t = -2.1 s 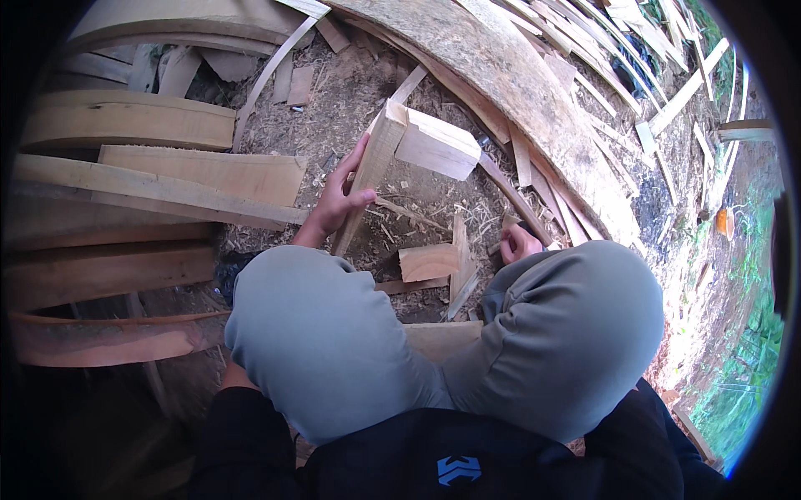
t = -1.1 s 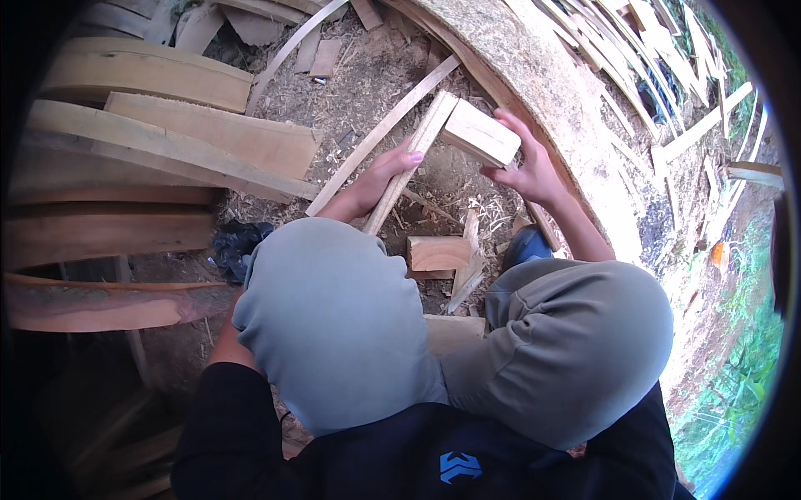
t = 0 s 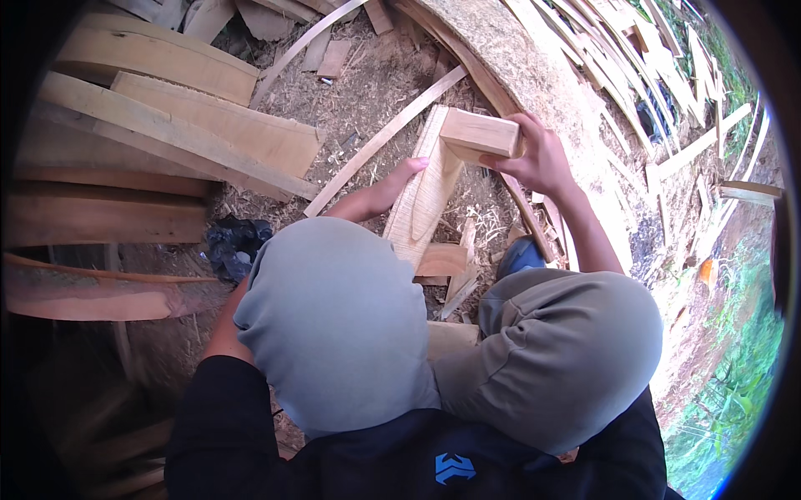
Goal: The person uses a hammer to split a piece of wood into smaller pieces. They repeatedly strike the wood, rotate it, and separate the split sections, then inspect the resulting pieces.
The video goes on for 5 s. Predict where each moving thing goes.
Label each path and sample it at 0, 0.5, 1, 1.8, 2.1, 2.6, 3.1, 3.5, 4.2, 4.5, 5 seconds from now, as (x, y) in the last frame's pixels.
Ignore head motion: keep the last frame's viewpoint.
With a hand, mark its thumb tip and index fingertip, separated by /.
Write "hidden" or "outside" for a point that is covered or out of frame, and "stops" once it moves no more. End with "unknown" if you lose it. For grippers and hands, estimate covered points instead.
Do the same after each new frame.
wooden board with block attached (L-shaped): (428, 185) (426, 188) (414, 182) (411, 184) (403, 182) (409, 178) (413, 177) (422, 175) (424, 168) (420, 174) (422, 175)
claw hammer with wooden handle: (522, 206) (522, 206) (518, 194) (514, 184) (594, 166) (512, 170) (509, 182) (522, 138) (495, 119) (441, 108) (427, 131)
left hand: (421, 161)/(431, 181) (421, 172)/(420, 154) (397, 178)/(393, 158) (431, 145)/(459, 118) (426, 142)/(455, 116) (429, 143)/(454, 115) (430, 138)/(457, 114) (410, 191)/(396, 139) (410, 219)/(388, 163) (414, 216)/(390, 159) (417, 218)/(393, 158)
right hand: (487, 161)/(504, 125) (468, 135)/(479, 105) (439, 145)/(458, 122) (517, 211)/(528, 204) (573, 196)/(568, 194) (522, 197)/(531, 190) (510, 207)/(522, 200) (536, 167)/(538, 165) (486, 163)/(512, 156) (447, 156)/(474, 135) (451, 156)/(470, 138)

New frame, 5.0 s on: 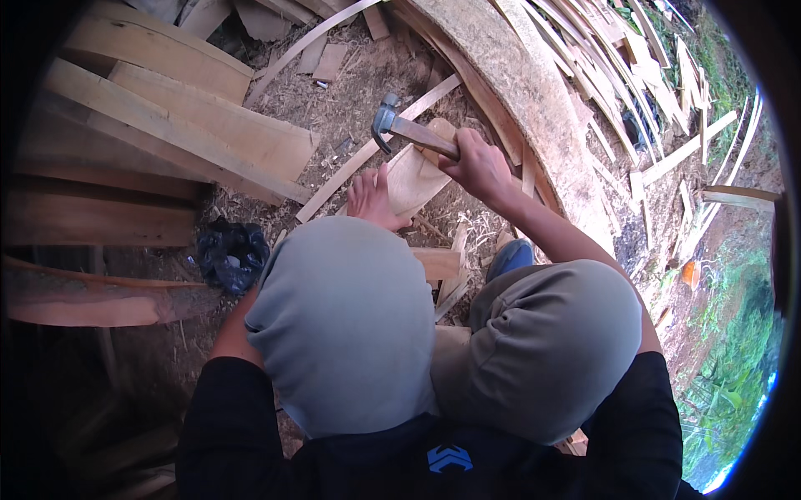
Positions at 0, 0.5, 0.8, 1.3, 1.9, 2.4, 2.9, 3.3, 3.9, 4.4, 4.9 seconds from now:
wooden board with block attached (L-shaped): (412, 180) (411, 180) (412, 179) (417, 178) (419, 174) (414, 162) (420, 181) (408, 200) (409, 205) (418, 207) (422, 195)
claw hammer with wooden handle: (423, 137) (422, 136) (421, 134) (450, 124) (530, 224) (513, 225) (513, 233) stops
left hand: (406, 223)/(382, 163) (406, 224)/(380, 165) (406, 224)/(380, 165) (411, 223)/(381, 164) (394, 211)/(376, 142) (369, 205)/(384, 165) (376, 188)/(389, 191) (381, 190)/(401, 197) (384, 198)/(393, 201) (400, 220)/(399, 188) (404, 188)/(394, 178)
right hand: (442, 162)/(460, 144) (440, 158)/(457, 142) (440, 158)/(457, 142) (461, 150)/(478, 143) (524, 246)/(531, 250) (503, 235)/(521, 209) (457, 154)/(451, 135) (441, 166)/(428, 136) (471, 143)/(489, 133) (440, 192)/(462, 159) (456, 167)/(480, 152)

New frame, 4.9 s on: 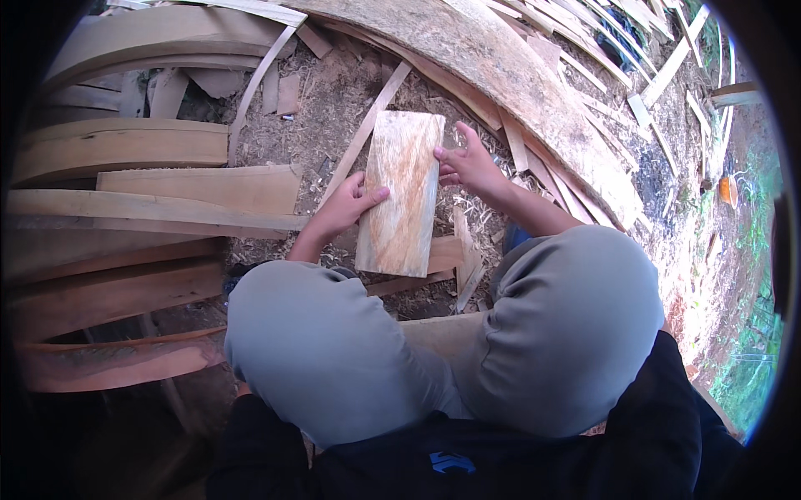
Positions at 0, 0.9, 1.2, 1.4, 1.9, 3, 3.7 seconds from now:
wooden board with block attached (L-shaped): (400, 194) (418, 202) stops
left hand: (389, 190)/(383, 182) (415, 223)/(402, 197) (383, 204)/(387, 204) (343, 219)/(354, 223) (276, 196)/(276, 189) (327, 174)/(326, 174) (322, 170)/(320, 170)
right hand: (434, 153)/(461, 129) (477, 154)/(477, 141) (515, 194)/(517, 187) (514, 193)/(508, 178) (518, 47)/(492, 56) (413, 178)/(392, 177) (411, 170)/(392, 168)

